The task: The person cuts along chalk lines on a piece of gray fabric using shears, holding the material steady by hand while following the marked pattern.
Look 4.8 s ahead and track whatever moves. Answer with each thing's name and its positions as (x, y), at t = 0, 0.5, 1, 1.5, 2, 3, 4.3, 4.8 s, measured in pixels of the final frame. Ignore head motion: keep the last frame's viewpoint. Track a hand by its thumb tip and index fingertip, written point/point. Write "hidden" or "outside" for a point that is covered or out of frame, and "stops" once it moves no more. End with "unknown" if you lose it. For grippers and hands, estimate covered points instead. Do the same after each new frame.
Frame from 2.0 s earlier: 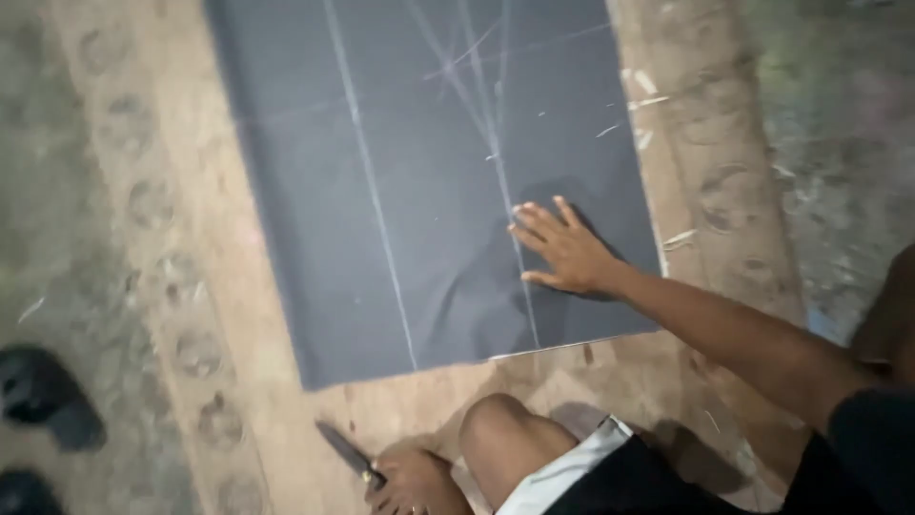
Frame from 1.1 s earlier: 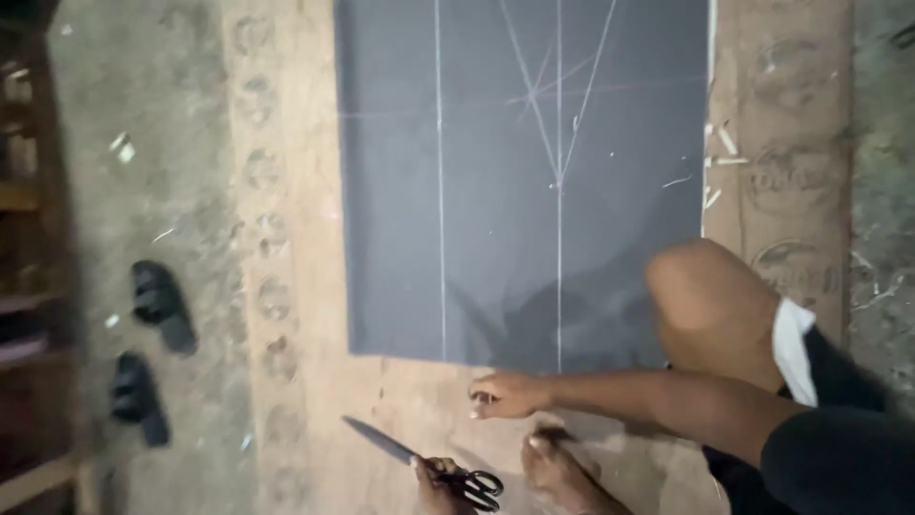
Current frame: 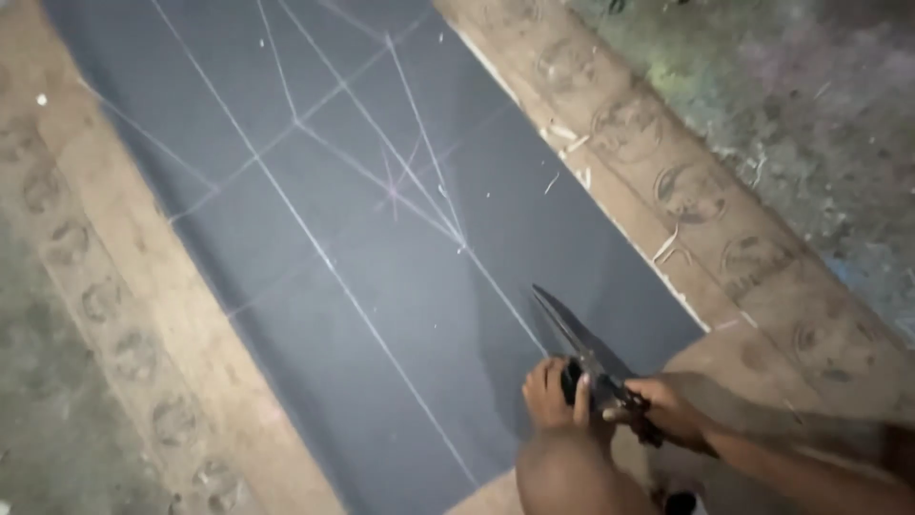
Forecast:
large black-handled shears: (595, 365) (577, 333) (598, 349) (588, 352) (588, 349) (586, 363) (627, 403) hidden
left hand: (588, 377)/(567, 358) (590, 403)/(573, 369) (607, 406)/(595, 371) (629, 407)/(613, 373) (618, 390)/(629, 367) (688, 365)/(675, 322) (702, 496)/(693, 460) (588, 440)/(596, 435)
right hand: (606, 404)/(623, 412) (588, 381)/(603, 394) (608, 386)/(621, 399) (595, 386)/(609, 395) (594, 382)/(614, 396) (596, 399)/(617, 418) (645, 445)/(662, 461) unknown

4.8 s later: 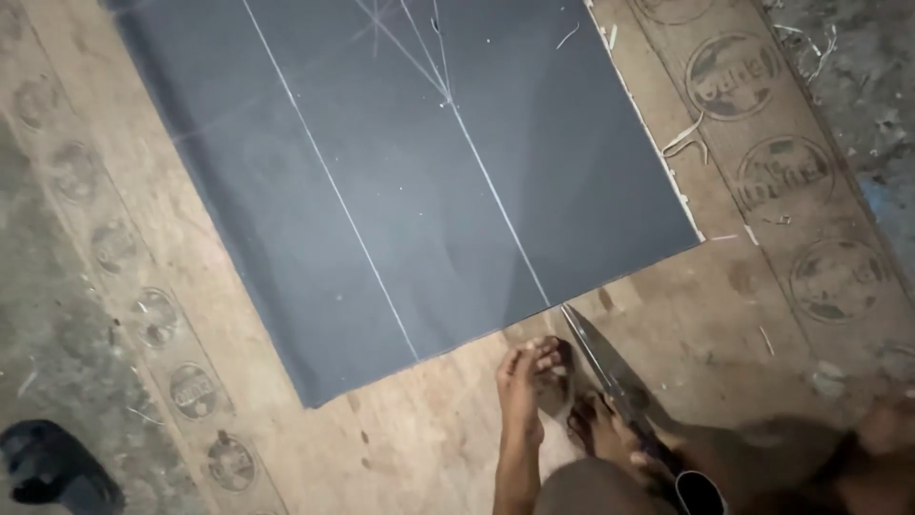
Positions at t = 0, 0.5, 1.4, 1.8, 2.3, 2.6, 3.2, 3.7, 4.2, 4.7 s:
large black-handled shears: hidden hidden (577, 368) (572, 360) (570, 360) (571, 359) (562, 357) (555, 326) (552, 327) (543, 299)
gray chalk-marked fabric: (407, 164) (410, 192) (409, 211) (408, 213) (409, 214) (407, 214) stops
left hand: (534, 345)/(545, 342) (512, 324)/(518, 316) (523, 310)/(525, 302) (530, 310)/(526, 302) (530, 309)/(526, 302) (531, 308)/(526, 300) (529, 310)/(527, 302) (525, 315)/(526, 303) stops

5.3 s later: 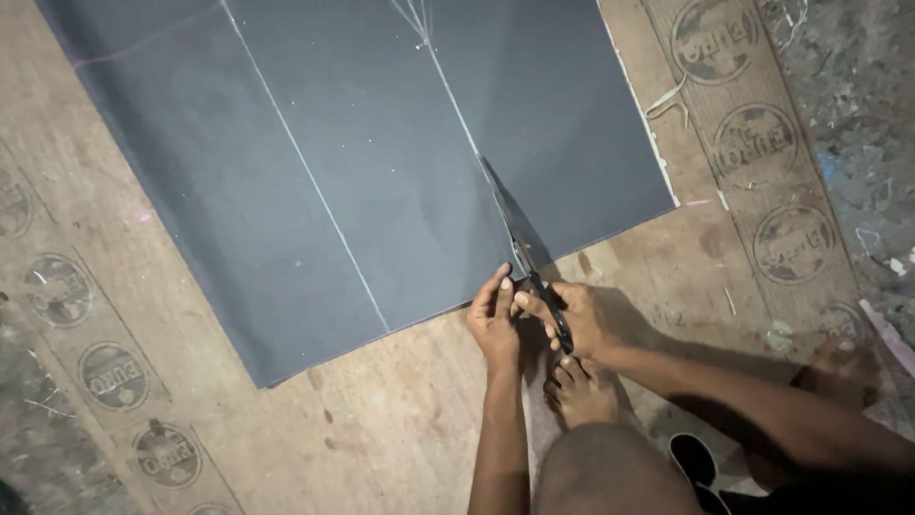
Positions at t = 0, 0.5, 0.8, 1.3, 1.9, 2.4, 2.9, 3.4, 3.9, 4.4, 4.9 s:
large black-handled shears: (523, 257) (522, 259) (513, 235) (511, 233) (502, 208) (504, 204) (496, 180) (482, 160) (481, 159) (475, 150) (475, 140)
gray chalk-marked fabric: (375, 154) (374, 159) (375, 161) (373, 159) (377, 155) (380, 151) (383, 147) (378, 148) (376, 146) (377, 145) (376, 135)
right hand: (523, 299)/(531, 317) (522, 302)/(539, 322) (512, 277)/(535, 304) (507, 271)/(527, 296) (494, 247)/(524, 276) (497, 242)/(527, 269) (487, 219)/(522, 246) (471, 196)/(507, 223) (468, 196)/(503, 224) (462, 187)/(498, 211) (462, 176)/(498, 203)

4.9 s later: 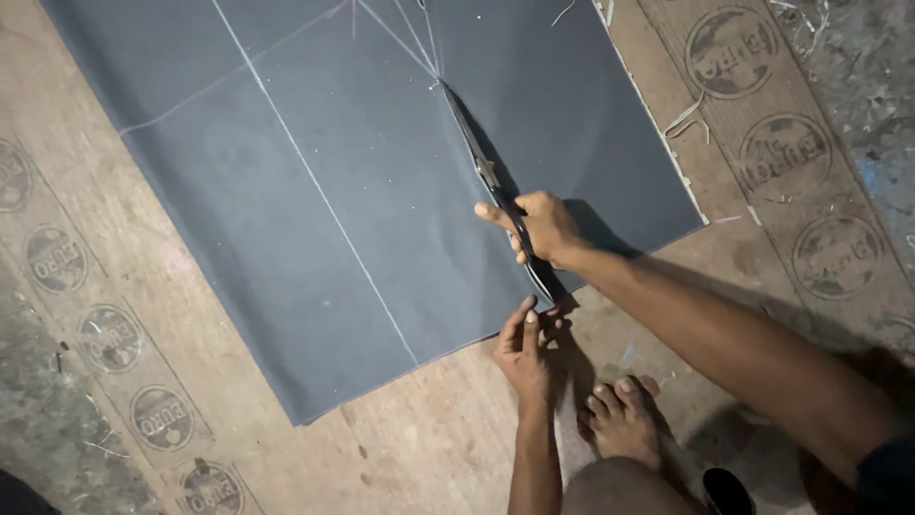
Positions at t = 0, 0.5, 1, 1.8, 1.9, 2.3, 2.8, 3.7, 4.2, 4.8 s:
large black-handled shears: (488, 175) (486, 174) (472, 189) (457, 199) (450, 190) (446, 166) (449, 165) (447, 145) stops
gray chalk-marked fabric: (392, 175) (397, 167) (373, 142) (323, 100) (316, 94) (322, 84) (335, 96) (343, 103) stops
left hand: (531, 315)/(533, 300) (506, 322)/(505, 309) (365, 292)/(334, 275) (375, 244)/(305, 251) (374, 241)/(305, 249) (375, 233)/(307, 242) (380, 239)/(310, 246) (388, 249)/(316, 256) stops
right hand: (477, 211)/(514, 234) (477, 211)/(509, 233) (462, 224)/(487, 245) (449, 235)/(462, 257) (443, 234)/(452, 251) (430, 206)/(449, 231) (439, 203)/(451, 220) (430, 181)/(446, 206) stops

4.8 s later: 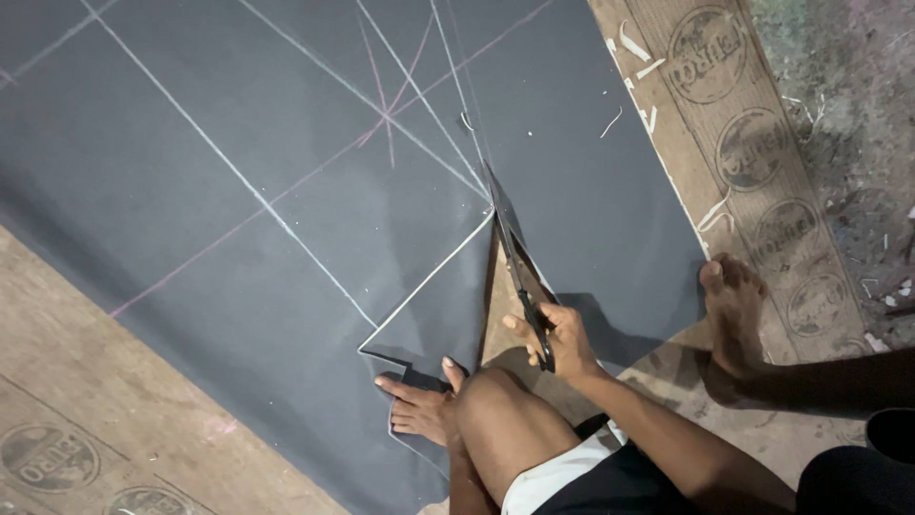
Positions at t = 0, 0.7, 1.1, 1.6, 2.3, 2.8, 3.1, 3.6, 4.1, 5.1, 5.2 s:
large black-handled shears: (513, 267) (508, 241) (509, 243) (508, 241) (498, 210) (497, 207) (498, 209) (492, 179) (491, 178) (473, 135) (472, 134)
gray chalk-marked fabric: (362, 202) (361, 201) (362, 201) (360, 198) (357, 195) (356, 190) (357, 192) (359, 189) (359, 188) (356, 182) (356, 180)
right hand: (507, 320)/(529, 337) (504, 293)/(516, 304) (503, 292)/(525, 310) (501, 293)/(525, 312) (492, 256)/(499, 268) (489, 257)/(506, 276) (490, 258)/(509, 275) (487, 227)/(499, 246) (489, 225)/(505, 246) (472, 181)/(492, 210) (473, 181)/(493, 209)

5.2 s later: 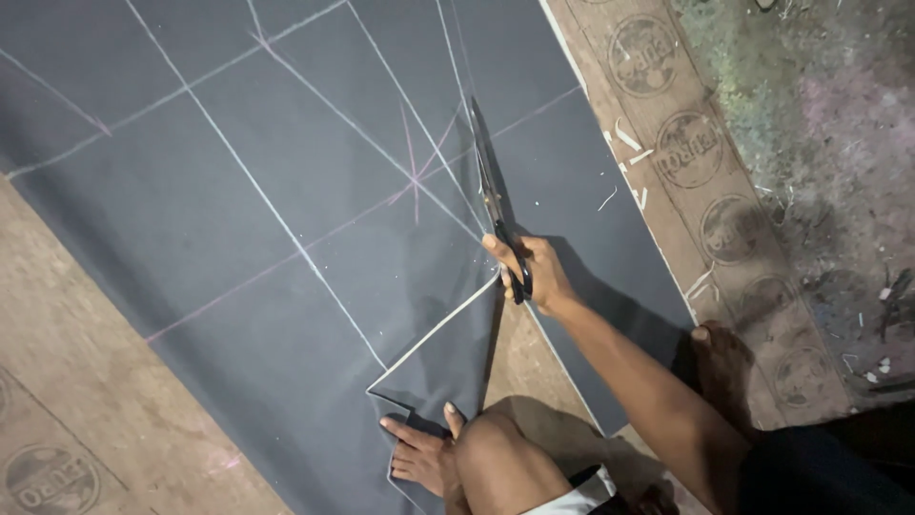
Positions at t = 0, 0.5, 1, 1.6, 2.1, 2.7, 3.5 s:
large black-handled shears: (490, 200) (491, 204) (487, 172) (481, 170) (477, 141) (475, 110) (476, 106)
gray chalk-marked fabric: (379, 232) (380, 232) (379, 231) (377, 225) (377, 217) (373, 205) (370, 201)
right hand: (489, 240)/(505, 266) (485, 245)/(505, 268) (476, 210)/(496, 234) (473, 208)/(493, 230) (467, 179)/(493, 203) (460, 148)/(485, 178) (455, 129)/(480, 157)

